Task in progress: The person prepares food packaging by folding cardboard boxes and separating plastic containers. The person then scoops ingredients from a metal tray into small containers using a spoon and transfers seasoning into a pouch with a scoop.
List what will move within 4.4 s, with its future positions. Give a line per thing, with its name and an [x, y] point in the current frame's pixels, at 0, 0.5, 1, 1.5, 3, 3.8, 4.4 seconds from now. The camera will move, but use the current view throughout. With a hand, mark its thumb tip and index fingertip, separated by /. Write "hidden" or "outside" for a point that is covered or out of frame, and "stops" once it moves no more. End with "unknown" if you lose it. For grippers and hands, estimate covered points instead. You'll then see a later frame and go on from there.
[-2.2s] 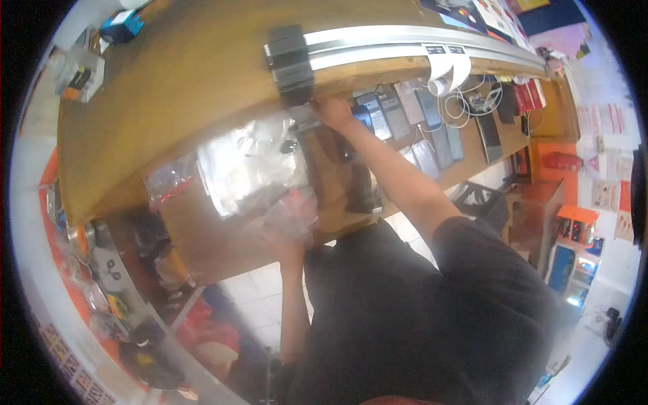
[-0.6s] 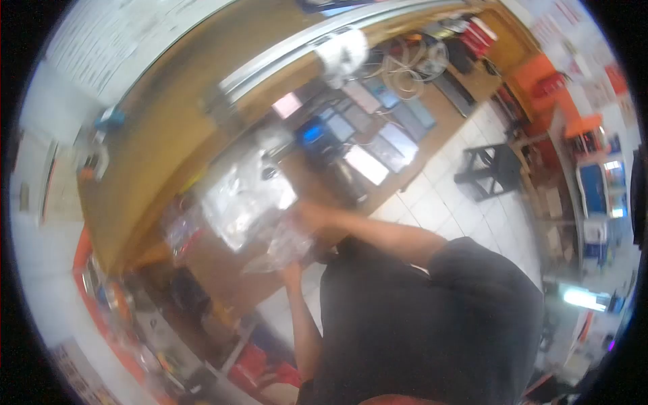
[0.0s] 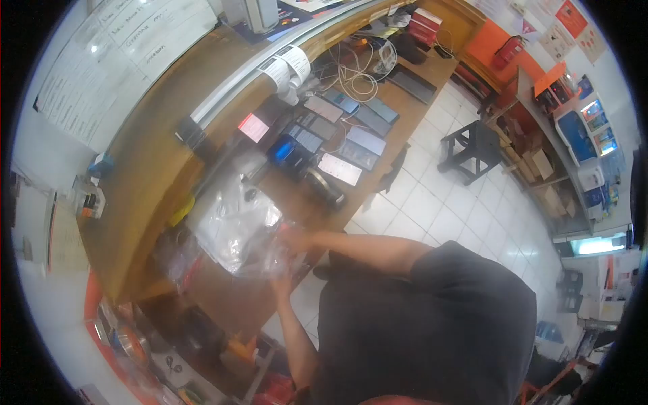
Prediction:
clear plastic bag with red package: [271, 253] [285, 251] [286, 253] [284, 256] [288, 253] [283, 247] [283, 243]
right hand: [285, 258]/[286, 246] [311, 250]/[307, 246] [293, 263]/[293, 262] [296, 267]/[291, 265] [301, 265]/[299, 262] [293, 268]/[288, 268] [310, 78]/[308, 74]

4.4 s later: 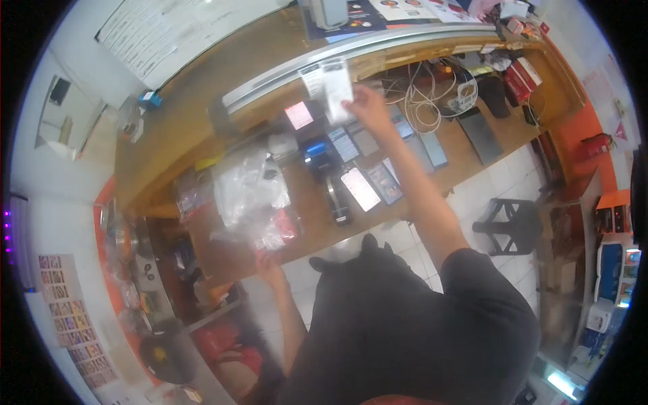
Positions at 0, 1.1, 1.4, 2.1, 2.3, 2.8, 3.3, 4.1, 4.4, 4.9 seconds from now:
clear plastic bag with red package: [271, 230] [271, 230] [271, 230] [271, 230] [271, 230] [268, 232] [246, 246] hidden hidden hidden
white printed receipt: [337, 91] [343, 242] [343, 236] [345, 247] [317, 252] [254, 251] [248, 258] hidden hidden hidden
left hand: [270, 254]/[265, 251] [347, 233]/[345, 234] [346, 234]/[346, 226] [344, 237]/[344, 236] [316, 248]/[316, 247] [255, 248]/[249, 244] [229, 287]/[226, 282] [382, 316]/[383, 315] [379, 329]/[378, 331] outside
right hand: [345, 100]/[348, 93] [344, 216]/[346, 213] [343, 216]/[345, 218] [359, 265]/[363, 265] [338, 261]/[342, 261] [287, 233]/[292, 228] [233, 241]/[236, 232] [112, 134]/[105, 121] [232, 303]/[221, 300] [324, 386]/[323, 384]

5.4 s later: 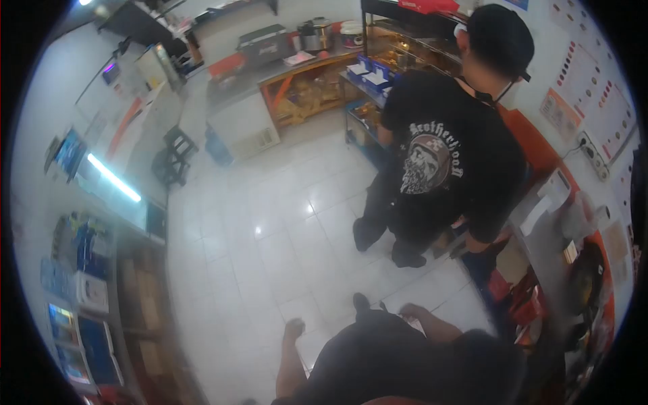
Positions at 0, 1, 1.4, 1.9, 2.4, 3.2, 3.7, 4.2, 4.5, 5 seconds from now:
white, orange and green cardboard food box: hidden [488, 154] [490, 155] [504, 164] [559, 220] [568, 242] [563, 253] [559, 266] stops
white, orange and green cardboard food box: hidden [490, 157] [491, 158] [503, 168] [559, 223] [569, 264] [567, 273] [567, 279] stops
left hand: [303, 322]/[302, 318] [303, 249]/[304, 247] [366, 281]/[367, 279] [433, 232]/[432, 229] [523, 227]/[522, 226] [554, 249]/[556, 242] [549, 260]/[552, 253] [543, 263]/[540, 261] [556, 258]/[553, 261] [583, 308]/[581, 305]
right hand: [397, 314]/[399, 317] [472, 217]/[468, 220] [495, 179]/[496, 185] [510, 194]/[511, 197] [553, 247]/[551, 248] [564, 283]/[564, 287] [570, 291]/[570, 295] [578, 301]/[575, 302] [583, 345]/[582, 345] [586, 337]/[585, 336]

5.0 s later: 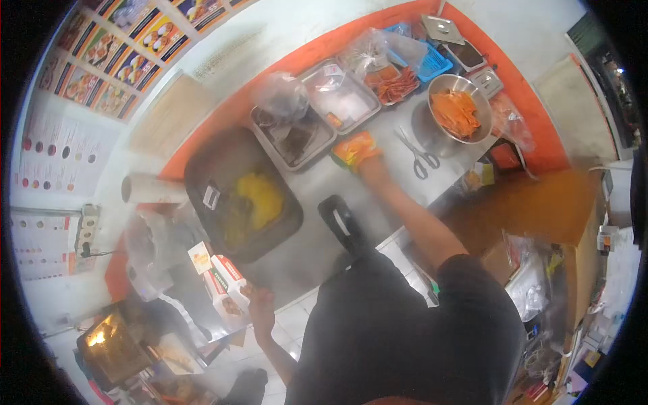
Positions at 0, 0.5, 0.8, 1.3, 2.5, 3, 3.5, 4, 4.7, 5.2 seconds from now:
white, orange and green cardboard food box: [223, 294] [223, 294] [223, 294] [223, 294] [223, 294] [223, 298] [217, 304] [220, 316] stops
left hand: [271, 294]/[268, 293] [282, 263]/[278, 259] [289, 260]/[285, 254] [290, 264]/[285, 258] [231, 330]/[226, 329] [227, 323]/[220, 317] [203, 309]/[205, 312] [211, 324]/[204, 315] [220, 327]/[218, 325] [217, 326]/[220, 321]
right hand: [363, 165]/[362, 161] [361, 157]/[357, 151] [360, 166]/[354, 158] [383, 154]/[380, 152] [234, 296]/[234, 289] [225, 297]/[224, 288] [206, 298]/[212, 288] [225, 310]/[210, 305] [225, 319]/[232, 306] [219, 321]/[223, 321]

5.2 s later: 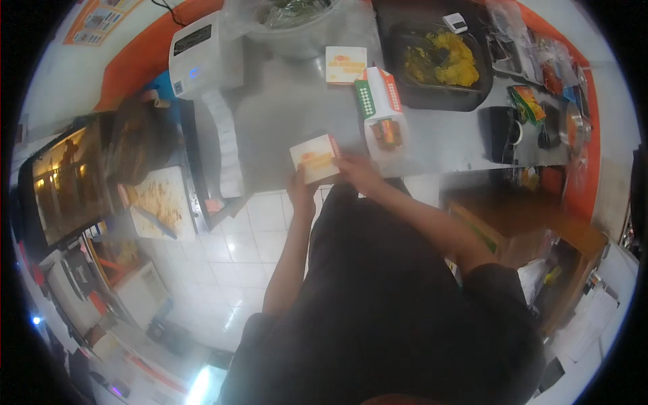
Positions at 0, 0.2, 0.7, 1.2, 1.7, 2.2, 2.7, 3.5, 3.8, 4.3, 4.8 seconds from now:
white, orange and green cardboard food box: [315, 159] [317, 160] [323, 156] [335, 151] [435, 144] [455, 132] [336, 73] [343, 61] stops
white, orange and green cardboard food box: [381, 111] [381, 111] [381, 111] [381, 111] [381, 111] [381, 111] [381, 111] [392, 123] [392, 132] stops
left hand: [305, 168]/[305, 164] [308, 168]/[298, 170] [325, 178]/[317, 153] [358, 171]/[337, 156] [456, 167]/[434, 145] [455, 165]/[444, 131] [349, 104]/[332, 68] [382, 117]/[374, 113] [364, 127]/[367, 110] [377, 139]/[361, 136] [376, 131]/[376, 135]
right hand: [334, 160]/[332, 163] [336, 161]/[334, 165] [357, 167]/[352, 155] [518, 153]/[513, 156] [509, 172]/[508, 173] [499, 166]/[500, 163] [429, 155]/[432, 146] [414, 126]/[416, 115] [422, 139]/[419, 118] [411, 146]/[416, 138] [410, 146]/[406, 145]

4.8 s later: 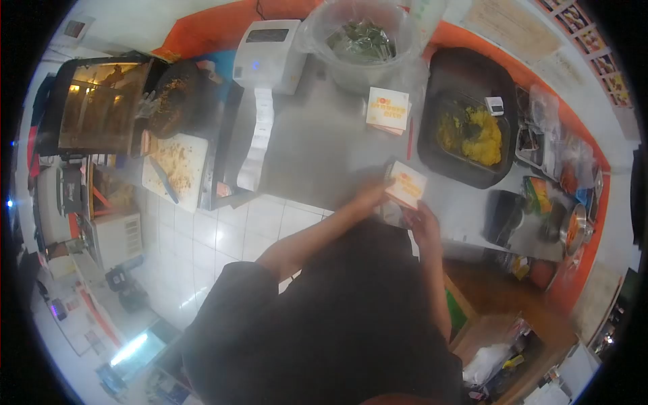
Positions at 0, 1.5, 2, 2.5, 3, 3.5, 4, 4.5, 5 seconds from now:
white, orange and green cardboard food box: [406, 185] [409, 186] [411, 185] [409, 186] [410, 186] [410, 185] [423, 195] [418, 215] [396, 157]
left hand: [393, 180]/[392, 184] [399, 196]/[403, 176] [398, 200]/[409, 173] [395, 200]/[407, 173] [395, 198]/[408, 173] [396, 199]/[410, 171] [421, 214]/[420, 183] [404, 236]/[423, 207] [385, 208]/[353, 169]
right hand: [418, 203]/[415, 201] [420, 198]/[418, 193] [517, 255]/[520, 256] [512, 248]/[506, 246] [512, 245]/[508, 242] [497, 257]/[498, 255] [435, 208]/[435, 212] [433, 219]/[443, 228] [419, 169]/[421, 159]

